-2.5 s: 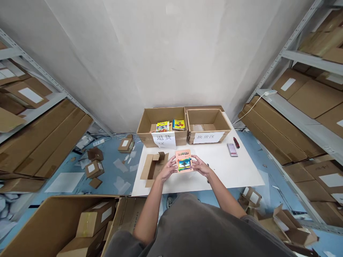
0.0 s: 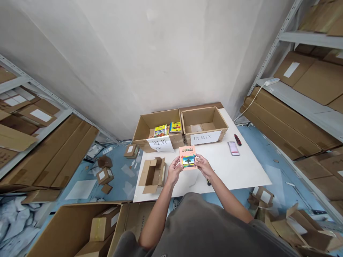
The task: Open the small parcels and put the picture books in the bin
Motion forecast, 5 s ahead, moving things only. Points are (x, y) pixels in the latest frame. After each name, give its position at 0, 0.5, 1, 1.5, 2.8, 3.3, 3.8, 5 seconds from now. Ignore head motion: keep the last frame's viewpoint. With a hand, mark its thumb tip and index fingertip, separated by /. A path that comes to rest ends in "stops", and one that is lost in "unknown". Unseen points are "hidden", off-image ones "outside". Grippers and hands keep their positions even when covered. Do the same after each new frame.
pink picture book: (188, 158) (188, 158) (175, 140) hidden (166, 131) stops
small open cardboard box: (153, 175) (153, 175) (153, 175) (153, 175) (153, 175) (153, 175) (159, 175) (183, 170)
white wrapping sheet: (188, 180) (188, 180) (188, 180) (188, 180) (192, 168) (171, 167) hidden (180, 171)
left hand: (183, 164)/(180, 156) (183, 163)/(181, 155) (163, 139)/(163, 135) unknown
right hand: (194, 162)/(195, 154) (196, 161)/(194, 152) (174, 136)/(174, 131) (166, 127)/(169, 125) (195, 180)/(196, 175) (174, 164)/(176, 163) unknown

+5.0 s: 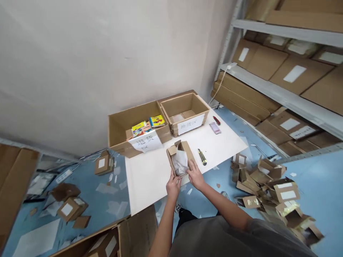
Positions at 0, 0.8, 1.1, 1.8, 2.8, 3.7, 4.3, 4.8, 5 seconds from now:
small open cardboard box: (181, 160) (312, 164) outside (304, 168) hidden hidden hidden hidden hidden
white wrapping sheet: (180, 161) (311, 157) outside hidden hidden hidden hidden hidden hidden
small taped parcel with white label: hidden hidden hidden hidden hidden outside outside outside (148, 254)
left hand: (180, 178)/(181, 178) (302, 172)/(302, 171) (339, 183)/(342, 177) (281, 161)/(283, 152) outside outside outside outside outside
right hand: (191, 174)/(186, 172) (319, 180)/(317, 177) outside (300, 163)/(299, 156) outside outside outside (156, 256)/outside (150, 241)/outside

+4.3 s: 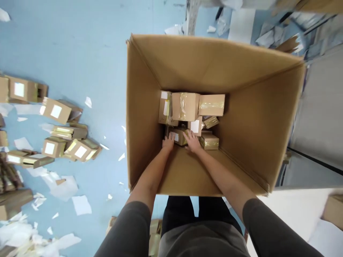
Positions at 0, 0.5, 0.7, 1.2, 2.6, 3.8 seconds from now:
small taped parcel with white label: (178, 136) (180, 138) (187, 139) (190, 140) outside outside
left hand: (175, 149)/(175, 133) (175, 145)/(177, 129) (181, 145)/(185, 130) (181, 147)/(189, 132) outside outside
right hand: (186, 147)/(183, 133) (183, 146)/(179, 133) (195, 146)/(189, 134) (198, 149)/(192, 134) outside outside

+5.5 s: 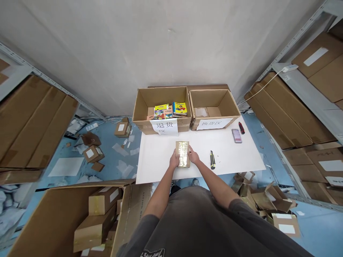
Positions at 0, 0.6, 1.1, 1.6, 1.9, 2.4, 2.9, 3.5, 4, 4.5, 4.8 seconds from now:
black and yellow utility knife: (212, 160) (212, 160) (212, 160) (212, 160) (212, 160) (213, 158) (207, 155) (182, 148) (184, 156) (194, 168) (197, 157)
right hand: (188, 152)/(190, 145) (190, 152)/(190, 144) (188, 160)/(186, 151) (185, 153)/(185, 147) (195, 158)/(195, 151) (213, 161)/(215, 157) (206, 159)/(208, 151) (183, 153)/(180, 144) (184, 165)/(183, 154) (196, 172)/(193, 161) (192, 159)/(200, 153)

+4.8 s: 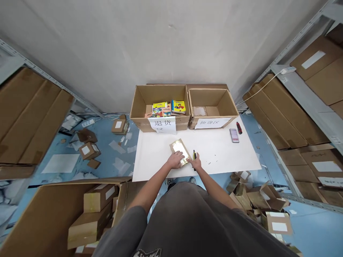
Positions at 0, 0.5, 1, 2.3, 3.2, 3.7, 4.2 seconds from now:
black and yellow utility knife: (195, 156) (193, 151) (194, 162) (197, 168) (193, 165) (194, 164) (192, 165)
right hand: (189, 158)/(197, 152) (188, 157)/(192, 148) (193, 162)/(192, 163) (195, 169)/(196, 172) (191, 165)/(193, 172) (192, 163)/(193, 169) (191, 165)/(192, 169)

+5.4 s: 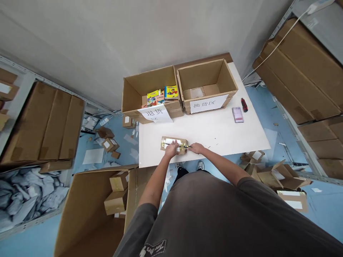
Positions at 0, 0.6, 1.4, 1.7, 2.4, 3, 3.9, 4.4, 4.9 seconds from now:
black and yellow utility knife: (189, 146) (188, 155) (189, 148) (188, 151) (187, 150) (190, 150) (193, 146) (186, 132) (193, 145)
left hand: (178, 155)/(178, 148) (178, 153)/(178, 143) (179, 146)/(176, 136) (178, 143)/(176, 136) (177, 144)/(177, 137) (176, 143)/(176, 137) (176, 143)/(175, 138) (176, 150)/(173, 143) (176, 151)/(180, 147)
right hand: (187, 149)/(192, 152) (188, 154)/(189, 157) (191, 148)/(189, 152) (186, 152)/(188, 150) (184, 149)/(188, 150) (189, 152)/(192, 151) (192, 146)/(195, 146) (182, 134)/(188, 133) (186, 147)/(193, 146)

